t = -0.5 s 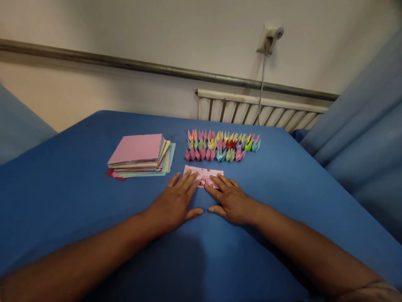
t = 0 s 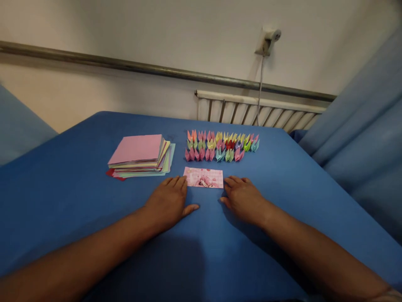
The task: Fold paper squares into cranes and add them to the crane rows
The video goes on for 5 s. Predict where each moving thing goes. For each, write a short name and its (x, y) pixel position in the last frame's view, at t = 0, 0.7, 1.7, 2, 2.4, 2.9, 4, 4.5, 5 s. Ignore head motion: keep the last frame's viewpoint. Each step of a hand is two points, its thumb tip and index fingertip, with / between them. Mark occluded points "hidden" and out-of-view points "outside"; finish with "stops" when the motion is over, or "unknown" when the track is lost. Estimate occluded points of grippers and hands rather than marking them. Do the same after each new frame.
left hand: (199, 206)/(190, 184) (198, 200)/(205, 177) (189, 192)/(196, 175) (189, 189)/(199, 185) (194, 183)/(192, 187) (206, 210)/(213, 186) (204, 214)/(213, 193) (203, 206)/(213, 191) (194, 178)/(193, 177)
right hand: (222, 197)/(223, 191) (216, 188)/(213, 186) (221, 191)/(210, 183) (213, 214)/(208, 181) (217, 185)/(219, 186) (218, 183)/(218, 169) (216, 184)/(221, 174) (215, 184)/(219, 177) (218, 178)/(224, 178)

